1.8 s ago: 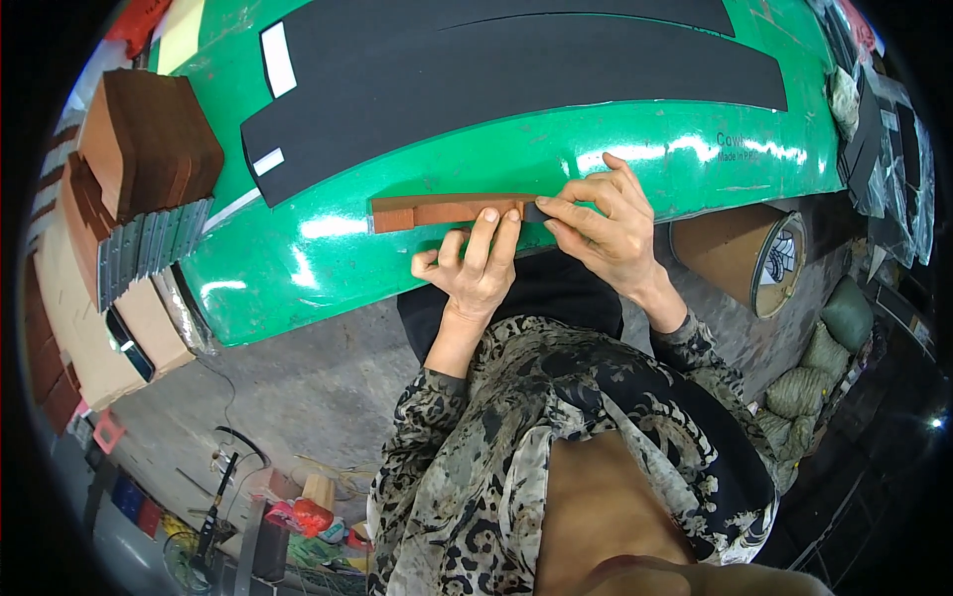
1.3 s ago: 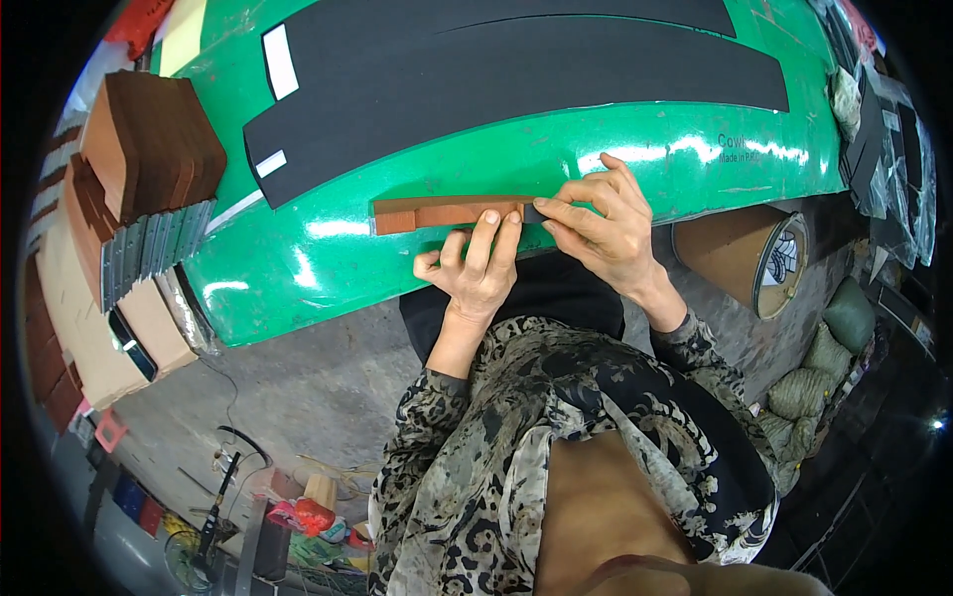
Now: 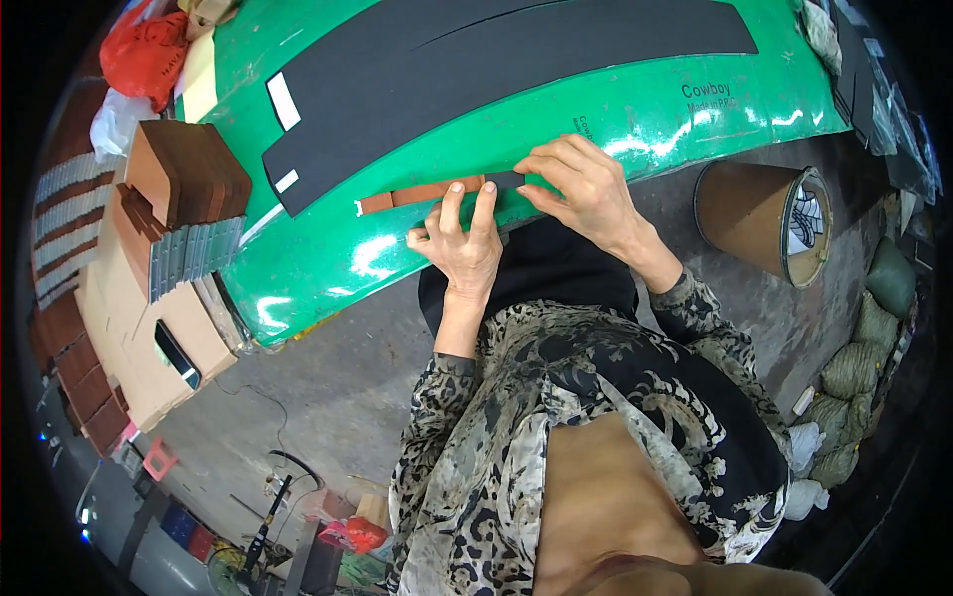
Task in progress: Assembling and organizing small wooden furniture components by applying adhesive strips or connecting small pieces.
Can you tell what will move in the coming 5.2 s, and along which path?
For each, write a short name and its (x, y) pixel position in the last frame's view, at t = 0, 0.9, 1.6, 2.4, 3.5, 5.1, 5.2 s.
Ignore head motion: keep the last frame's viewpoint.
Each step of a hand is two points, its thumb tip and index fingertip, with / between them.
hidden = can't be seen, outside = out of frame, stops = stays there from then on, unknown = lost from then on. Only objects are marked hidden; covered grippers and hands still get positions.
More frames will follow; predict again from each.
wooden bracket with metal edge: (433, 191) (435, 190) (442, 195) (484, 171) stops
small black foam pad: (505, 180) (506, 178) (513, 183) (567, 142) stops
left hand: (478, 203)/(491, 185) (477, 204)/(493, 185) (409, 233)/(368, 228) (454, 206)/(422, 175) (309, 155)/(304, 121) (316, 147)/(309, 122) (316, 147)/(310, 122)
right hand: (527, 190)/(525, 166) (539, 187)/(531, 156) (519, 197)/(505, 165) (420, 97)/(418, 94) (353, 94)/(326, 96) (336, 113)/(308, 94) (327, 115)/(304, 90)

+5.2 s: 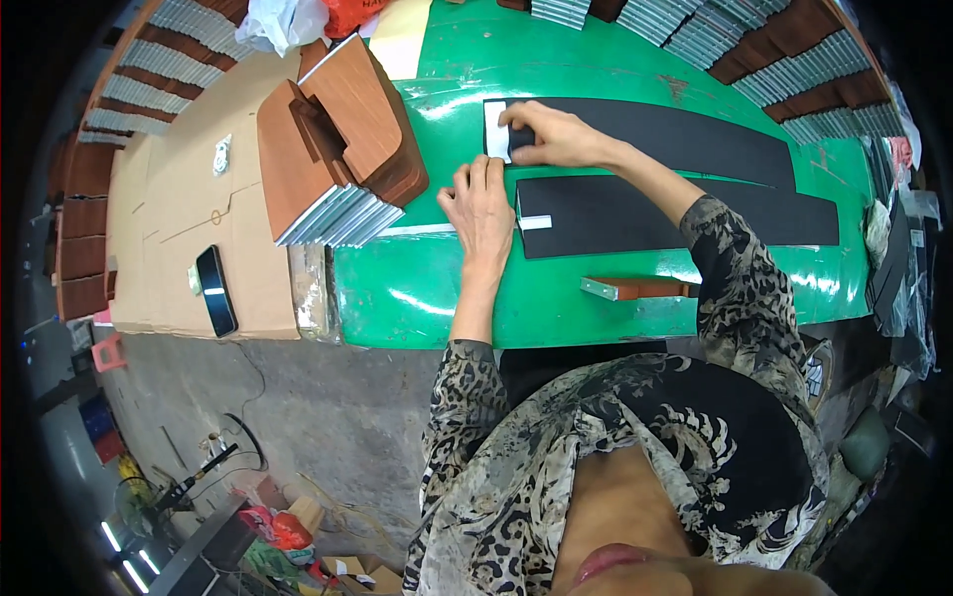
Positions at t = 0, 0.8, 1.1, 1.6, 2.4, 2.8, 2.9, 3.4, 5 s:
small black foam pad: hidden hidden (527, 151) (575, 157) (638, 335) (613, 376) (610, 376) (648, 321) (614, 284)
left hand: (492, 186)/(499, 162) (495, 189)/(500, 160) (494, 186)/(501, 162) (541, 196)/(527, 173) (612, 329)/(609, 326) (600, 372)/(599, 372) (597, 371)/(597, 372) (580, 305)/(574, 275) (608, 293)/(604, 275)
right hand: (520, 167)/(506, 131) (516, 150)/(518, 121) (536, 141)/(532, 140) (584, 144)/(568, 150) (655, 339)/(654, 326) (630, 379)/(633, 371) (626, 381)/(629, 374) (653, 324)/(657, 316) (630, 295)/(630, 280)

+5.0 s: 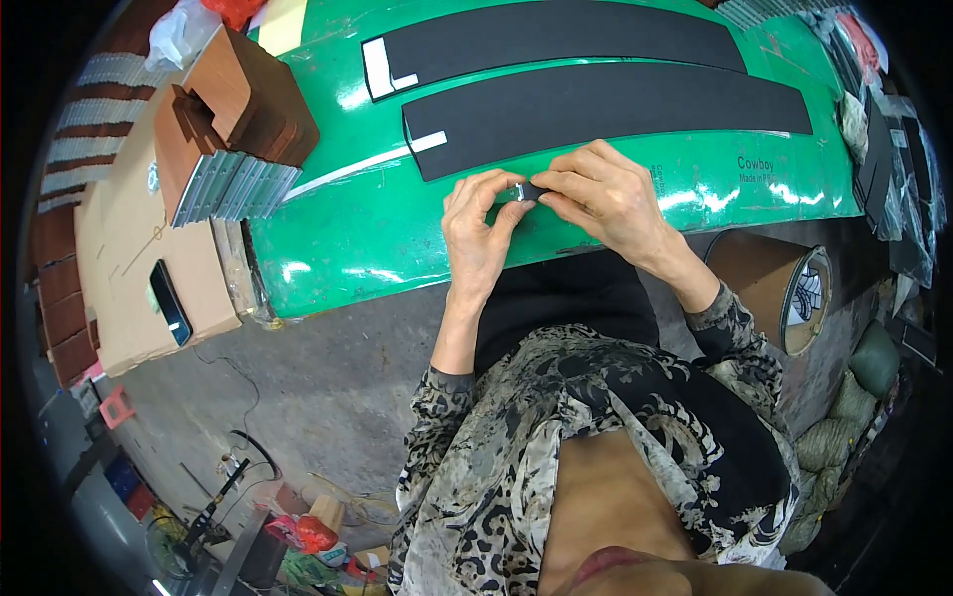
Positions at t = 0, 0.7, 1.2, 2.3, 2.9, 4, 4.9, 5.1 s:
wooden bracket with metal edge: (557, 189) (560, 189) (571, 194) (548, 172) (535, 122) (544, 140) stops
wooden bracket with metal edge: hidden hidden hidden hidden hidden (139, 145) (552, 207) (556, 202)
small black foam pad: (530, 191) (532, 187) (535, 196) (503, 133) (477, 100) (497, 99) stops
long black adhesive foam sheet: (610, 98) (610, 98) (610, 98) (610, 98) (629, 58) (622, 54) stops
left hand: (530, 205)/(517, 184) (525, 203)/(512, 178) (537, 212)/(527, 189) (479, 170)/(463, 138) (459, 108)/(445, 82) (178, 169)/(144, 174) (517, 213)/(506, 185) (509, 216)/(497, 192)
right hand: (552, 199)/(545, 180) (559, 196)/(558, 176) (557, 204)/(557, 190) (603, 149)/(598, 139) (578, 79)/(577, 75) (611, 163)/(607, 158) (596, 204)/(597, 186) (599, 187)/(601, 163)

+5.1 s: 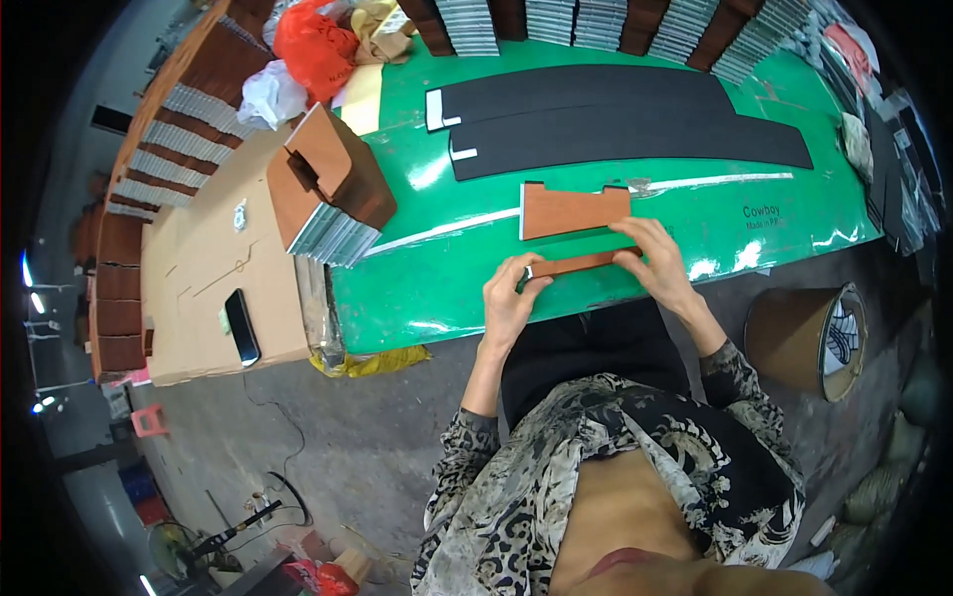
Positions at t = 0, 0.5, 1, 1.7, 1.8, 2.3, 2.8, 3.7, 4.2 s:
small black foam pad: hidden hidden hidden (494, 174) (501, 182) (545, 205) (561, 274) (548, 268) (548, 267)
left hand: (548, 282)/(538, 261) (553, 291)/(526, 246) (473, 192)/(459, 167) (492, 190)/(483, 184) (500, 194)/(493, 189) (539, 213)/(531, 211) (550, 270)/(551, 278) (540, 281)/(526, 263) (540, 280)/(528, 267)
right hand: (617, 252)/(618, 232) (510, 173)/(504, 165) (482, 187)/(469, 166) (516, 196)/(499, 171) (521, 203)/(505, 178) (553, 223)/(550, 199) (583, 283)/(577, 270) (568, 273)/(559, 254) (565, 273)/(556, 256)

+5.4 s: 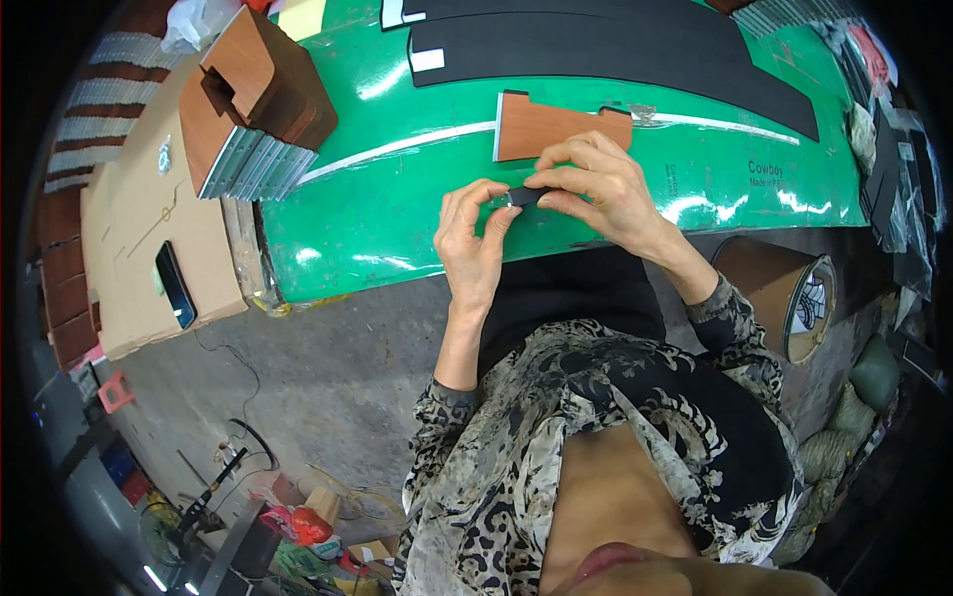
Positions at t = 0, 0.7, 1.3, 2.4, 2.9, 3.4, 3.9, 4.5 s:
small black foam pad: (526, 195) (521, 198) (637, 176) (617, 181) (619, 178) (628, 177) (639, 173) (639, 173)
left hand: (512, 209)/(498, 190) (510, 208)/(498, 189) (596, 230)/(601, 199) unknown
right hand: (549, 205)/(540, 182) (545, 204)/(538, 187) (645, 186)/(647, 166) (632, 192)/(628, 172) (639, 184)/(637, 156) (645, 187)/(633, 174) (464, 30)/(462, 25) (431, 22)/(435, 15)

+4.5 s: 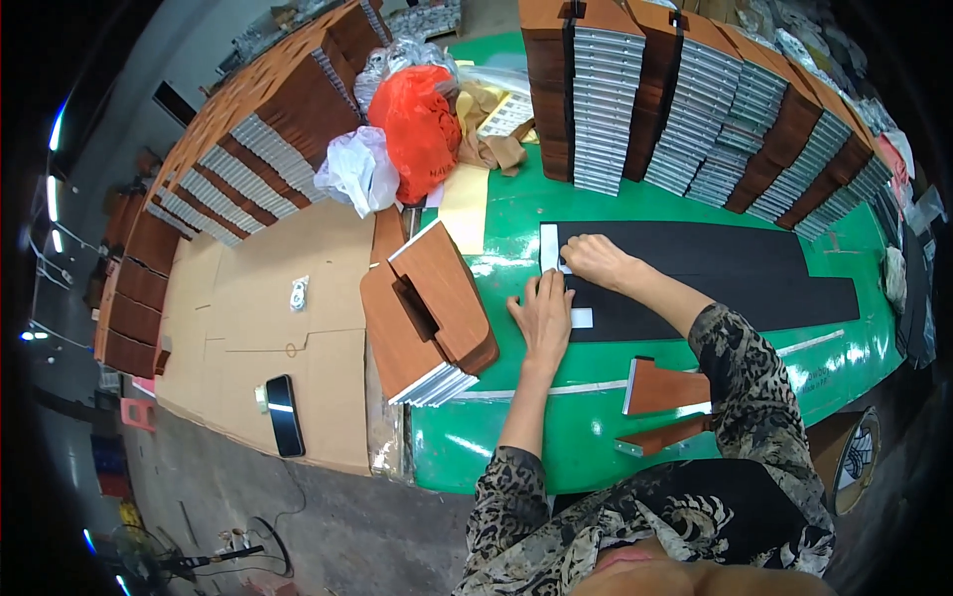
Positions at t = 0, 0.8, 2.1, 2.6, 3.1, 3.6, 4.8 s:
wooden bracket with metal edge: (666, 437) (666, 437) (649, 442) (647, 443) (649, 441) (651, 444) (675, 432)
small black foam pad: (564, 264) (703, 366) (639, 441) (635, 440) (645, 443) (639, 443) (645, 439)
left hand: (568, 293)/(559, 275) (590, 393)/(590, 376) (632, 444)/(626, 433) (630, 444)/(625, 433) (629, 442)/(625, 432) (630, 446)/(626, 436) (630, 446)/(639, 437)
right hand: (571, 264)/(574, 257) (704, 365)/(688, 353) (652, 450)/(652, 438) unknown

